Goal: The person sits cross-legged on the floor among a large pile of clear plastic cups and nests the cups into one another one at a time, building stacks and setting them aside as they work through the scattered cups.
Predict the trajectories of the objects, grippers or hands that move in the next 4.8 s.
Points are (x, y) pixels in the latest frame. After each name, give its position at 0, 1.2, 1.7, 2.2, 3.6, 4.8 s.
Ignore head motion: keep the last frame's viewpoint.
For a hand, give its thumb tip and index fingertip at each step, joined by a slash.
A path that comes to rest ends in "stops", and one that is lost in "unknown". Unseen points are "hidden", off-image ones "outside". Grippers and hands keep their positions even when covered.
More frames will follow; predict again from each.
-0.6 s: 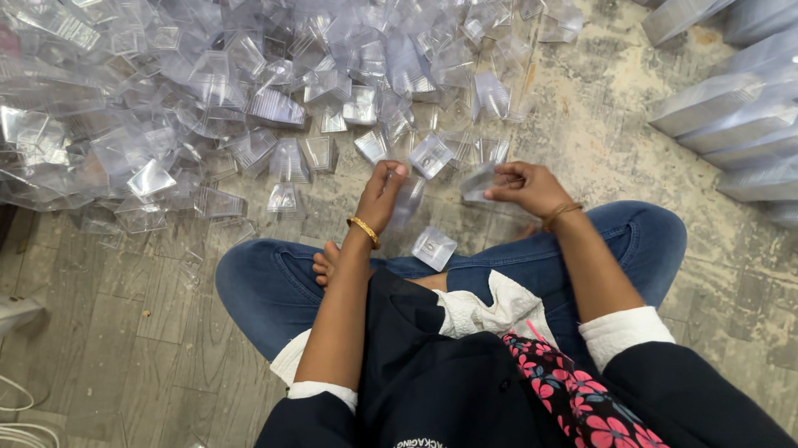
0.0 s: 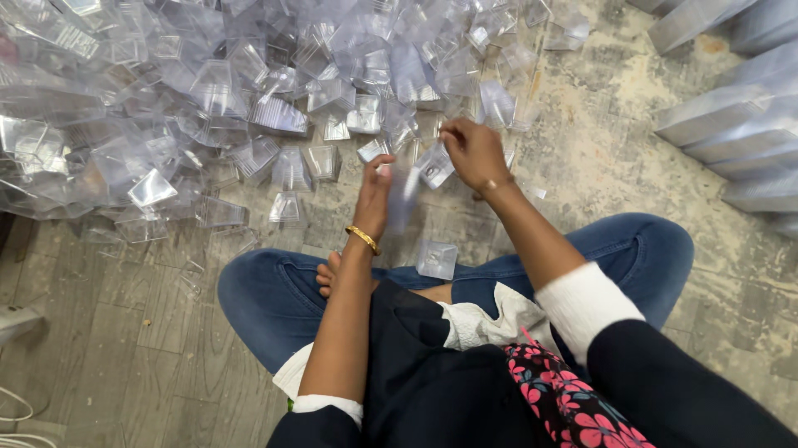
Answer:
tall stack of clear plastic cups: (403, 197) (409, 211) (386, 196) (417, 206) (409, 203) (416, 210)
clear plastic cup: hidden hidden hidden hidden (462, 91) (434, 151)
short stack of clear plastic cups: (496, 102) (496, 102) (496, 102) (496, 102) (495, 150) hidden
left hand: (386, 169)/(395, 161) (392, 173)/(405, 156) (365, 165)/(376, 153) (406, 174)/(408, 158) (398, 173)/(398, 158) (407, 170)/(408, 150)
right hand: (445, 138)/(446, 131) (459, 153)/(446, 143) (416, 167)/(412, 159) (479, 128)/(459, 120) (478, 109)/(473, 72) (453, 150)/(447, 140)

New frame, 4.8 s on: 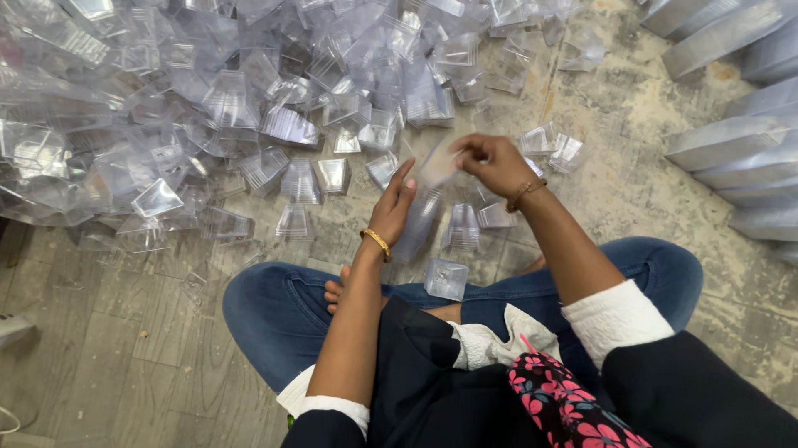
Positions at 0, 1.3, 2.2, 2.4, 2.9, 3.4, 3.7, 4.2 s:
tall stack of clear plastic cups: (420, 221) (387, 199) (405, 196) (402, 193) (398, 194) (433, 224) (437, 225) (439, 225)
left hand: (413, 182)/(413, 160) (364, 167)/(400, 157) (387, 183)/(373, 143) (388, 186)/(372, 145) (376, 176)/(385, 155) (415, 189)/(436, 181) (421, 189)/(444, 182) (423, 190)/(443, 184)
right hand: (460, 163)/(453, 153) (414, 269)/(433, 177) (424, 250)/(418, 184) (417, 243)/(421, 180) (477, 206)/(494, 158) (481, 193)/(471, 184) (487, 192)/(475, 185) (483, 186)/(475, 183)

